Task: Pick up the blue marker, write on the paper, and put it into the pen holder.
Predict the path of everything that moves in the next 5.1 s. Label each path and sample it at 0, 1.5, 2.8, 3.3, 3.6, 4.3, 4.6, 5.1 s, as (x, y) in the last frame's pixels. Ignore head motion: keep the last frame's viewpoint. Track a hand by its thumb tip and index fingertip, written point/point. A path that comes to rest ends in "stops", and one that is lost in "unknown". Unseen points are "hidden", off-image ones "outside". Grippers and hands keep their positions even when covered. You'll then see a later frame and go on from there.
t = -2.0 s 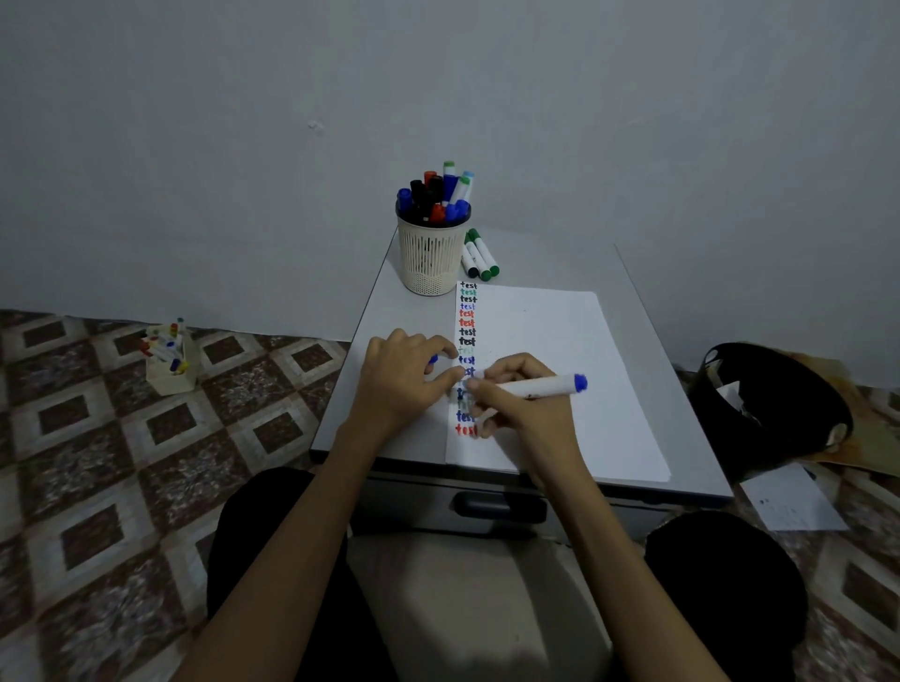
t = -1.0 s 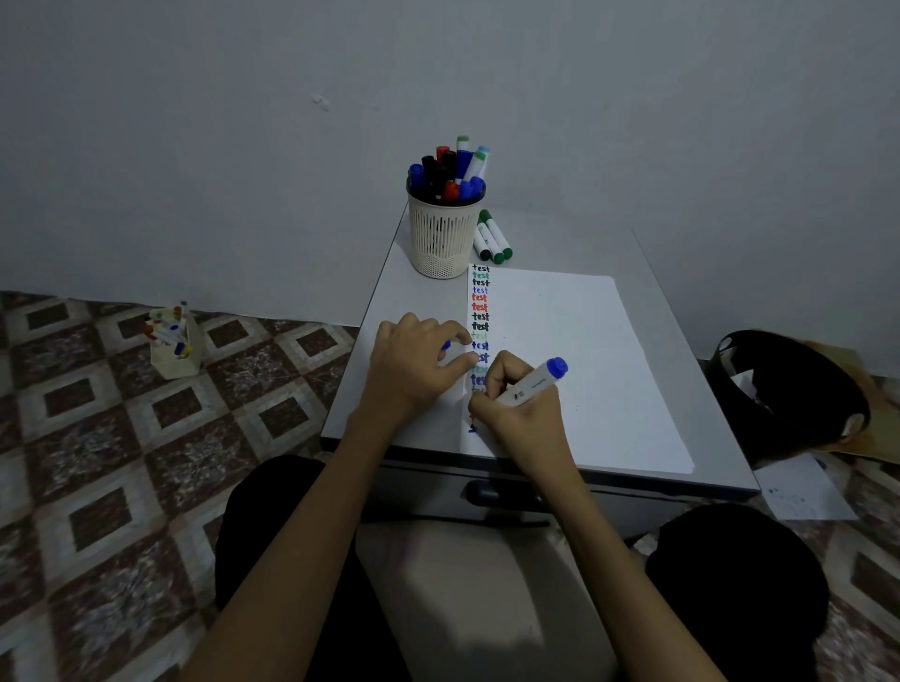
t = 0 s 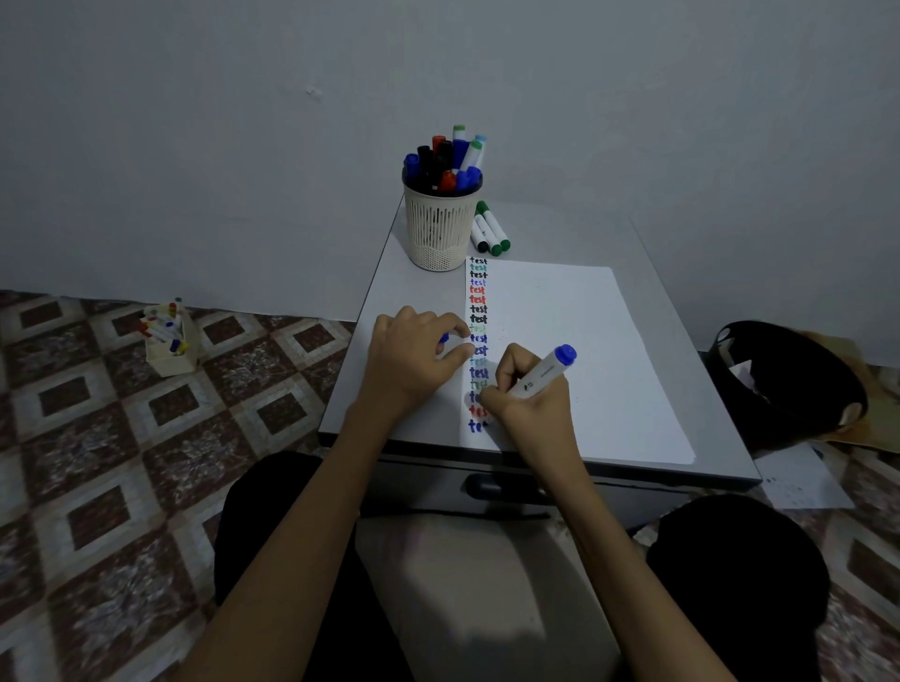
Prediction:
blue whiteboard marker: (539, 375) (569, 355) (498, 344) (484, 339) (483, 309) (471, 116) (447, 156) (456, 158)
left hand: (472, 339)/(464, 333) (458, 325)/(464, 287) (459, 341)/(468, 323) (461, 332)/(468, 313) (462, 329)/(450, 289) (495, 366)/(473, 313) (490, 361)/(473, 312) (480, 353)/(471, 313)
right hand: (484, 395)/(507, 394) (533, 338)/(542, 337) (502, 338)/(496, 337) (487, 345)/(498, 328) (483, 305)/(478, 278) (478, 102)/(494, 46) (453, 142)/(455, 100) (540, 270)/(545, 260)

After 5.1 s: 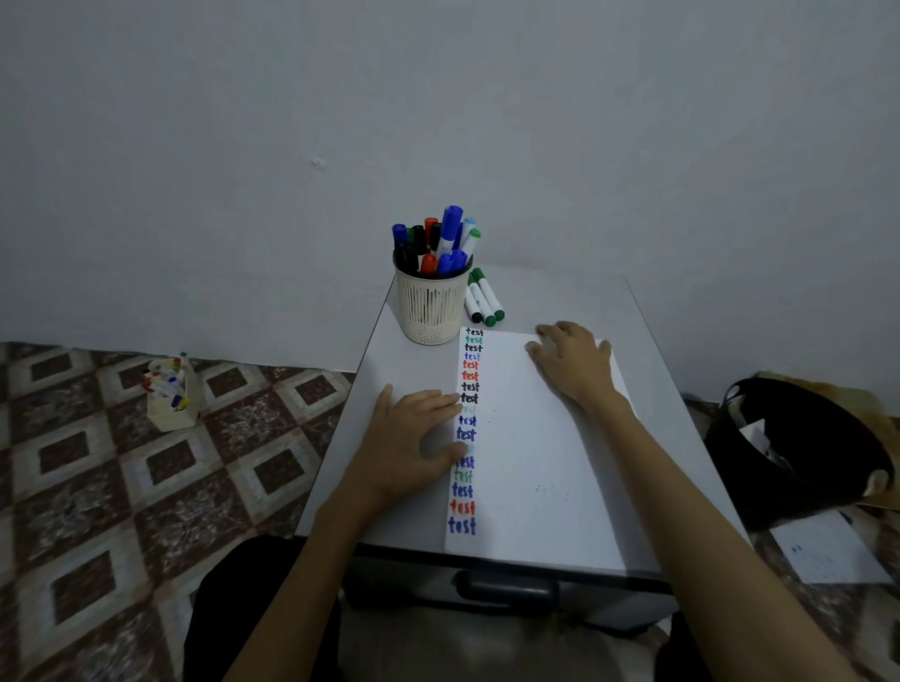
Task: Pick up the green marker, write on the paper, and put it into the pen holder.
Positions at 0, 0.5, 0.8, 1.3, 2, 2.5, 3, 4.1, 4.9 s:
green whiteboard marker: (489, 294) (489, 294) (489, 294) (502, 298) (462, 388) (485, 391) (583, 317) (523, 303) (519, 303)
left hand: (467, 445)/(461, 394) (465, 446)/(458, 395) (463, 441)/(457, 394) (465, 443)/(461, 401) (453, 406)/(463, 394) (458, 413)/(466, 422) (471, 431)/(458, 383) (468, 421)/(453, 377) (458, 417)/(445, 384)
right hand: (534, 343)/(539, 330) (527, 342)/(532, 331) (508, 320)/(511, 291) (519, 312)/(513, 304) (484, 363)/(479, 362) (458, 400)/(461, 396) (550, 306)/(560, 307) (484, 319)/(499, 312) (481, 317)/(497, 312)

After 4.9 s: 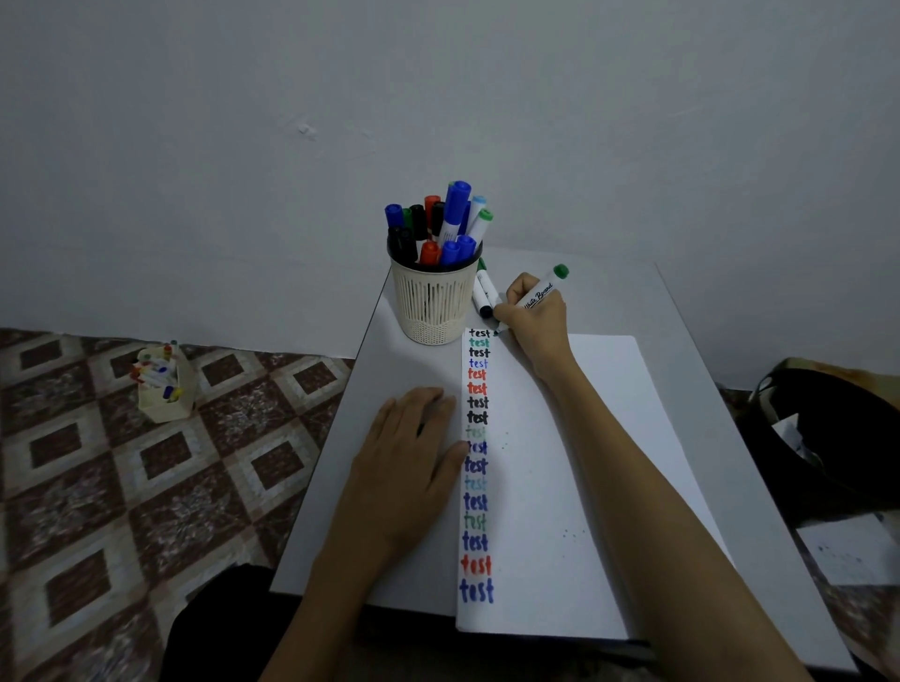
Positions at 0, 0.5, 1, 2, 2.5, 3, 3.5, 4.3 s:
green whiteboard marker: (536, 295) (538, 294) (543, 294) (565, 292) (543, 313) (527, 411) (473, 436) (485, 388)
left hand: (465, 440)/(450, 395) (463, 440)/(450, 396) (463, 440)/(450, 395) (464, 440)/(448, 385) (434, 428)/(438, 405) (441, 444)/(445, 416) (434, 446)/(441, 426) (443, 439)/(437, 393)
right hand: (491, 312)/(510, 307) (499, 312)/(515, 307) (505, 312)/(521, 306) (522, 303)/(538, 296) (533, 315)/(527, 306) (523, 418)/(536, 413) (468, 453)/(467, 437) (473, 395)/(467, 374)

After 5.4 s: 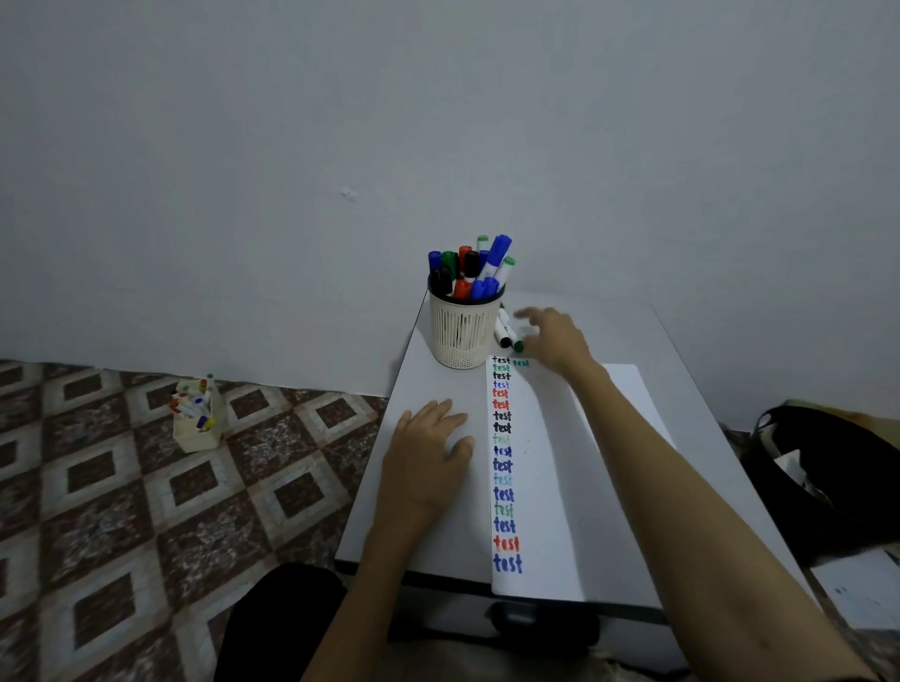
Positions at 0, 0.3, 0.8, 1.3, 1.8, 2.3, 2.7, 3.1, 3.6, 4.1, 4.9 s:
green whiteboard marker: (510, 330) (514, 328) (524, 362) (489, 398) (493, 391) (598, 337) (558, 330) (553, 331) (552, 331) (557, 328) (566, 327)
left hand: (465, 433)/(464, 406) (466, 433)/(465, 405) (480, 421)/(457, 387) (473, 419)/(479, 391) (476, 419)/(481, 411) (490, 451)/(492, 429) stops
right hand: (528, 342)/(516, 318) (522, 343)/(522, 333) (552, 327)/(543, 332) (465, 393)/(474, 392) (473, 383)/(483, 377) (547, 330)/(566, 334) (518, 351)/(536, 342) (513, 350)/(531, 344) (512, 348)/(529, 344) (517, 346)/(535, 343) (529, 342)/(545, 340)

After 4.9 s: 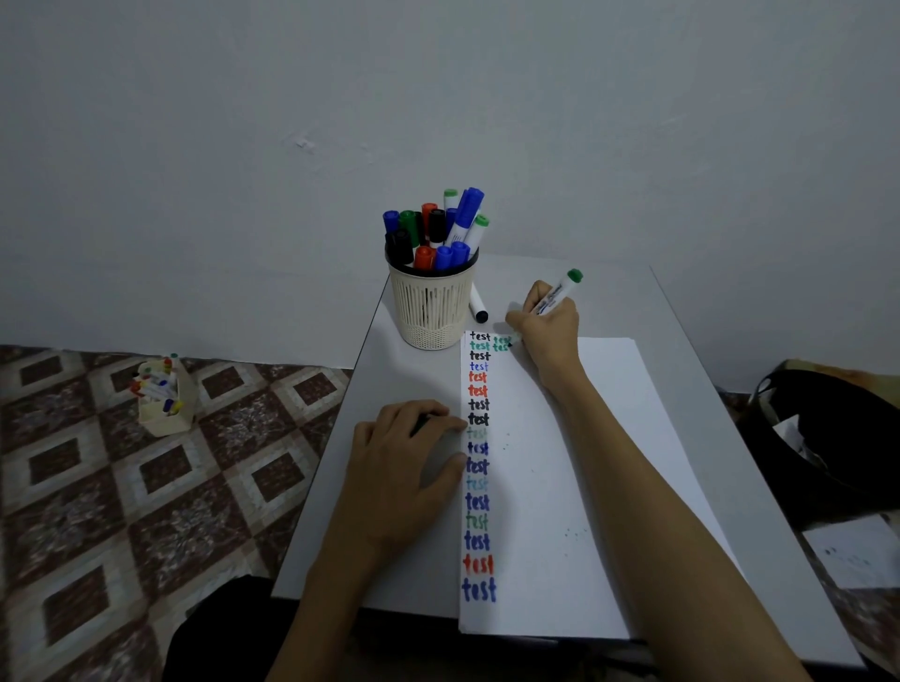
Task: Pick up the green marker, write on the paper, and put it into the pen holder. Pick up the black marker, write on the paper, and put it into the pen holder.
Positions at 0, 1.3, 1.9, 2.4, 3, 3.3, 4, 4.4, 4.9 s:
green whiteboard marker: (551, 300) (555, 309) (520, 411) (507, 443) (489, 439) (497, 350) (424, 211) (416, 214) (416, 214)
left hand: (463, 453)/(462, 423) (429, 421)/(432, 403) (442, 437)/(453, 420) (440, 443)/(458, 433) (434, 432)/(452, 423) (425, 425)/(422, 384) (467, 449)/(458, 391) (473, 454)/(468, 405) (471, 454)/(469, 406)
right hand: (510, 316)/(527, 314) (550, 305)/(541, 299) (521, 410)/(533, 400) (501, 445)/(496, 437) (490, 445)/(492, 415) (495, 358)/(493, 339) (428, 208)/(432, 177) (484, 174)/(475, 135) (490, 295)/(499, 296)

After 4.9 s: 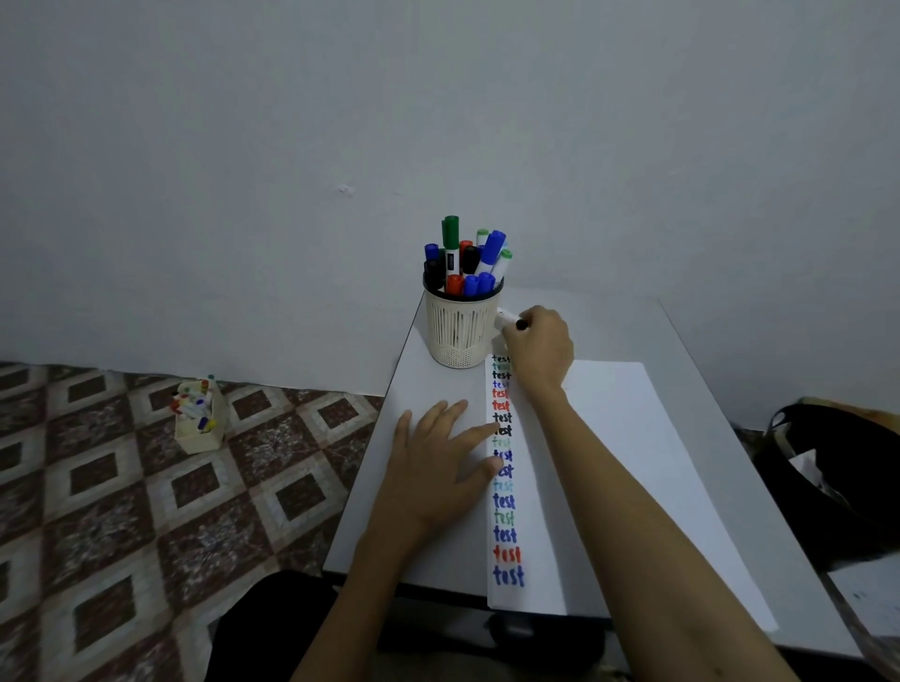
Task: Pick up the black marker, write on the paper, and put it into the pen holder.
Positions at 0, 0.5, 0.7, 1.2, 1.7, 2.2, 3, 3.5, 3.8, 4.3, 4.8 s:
black whiteboard marker: (510, 319) (515, 379) (502, 415) (505, 416) (499, 406) (599, 333) (554, 334) (551, 333) (552, 332) (561, 332) (575, 334)
left hand: (496, 456)/(494, 416) (494, 433)/(470, 383) (483, 428)/(481, 411) (477, 435)/(491, 444) (480, 430)/(486, 416) (489, 455)/(487, 430) stops
right hand: (512, 320)/(520, 321) (507, 343)/(518, 355) (473, 380)/(499, 395) (459, 413)/(472, 425) (462, 400)/(479, 399) (548, 323)/(561, 326) (517, 354)/(534, 348) (514, 352)/(531, 350) (521, 352)/(537, 350) (525, 346)/(544, 348) (538, 348)/(555, 347)

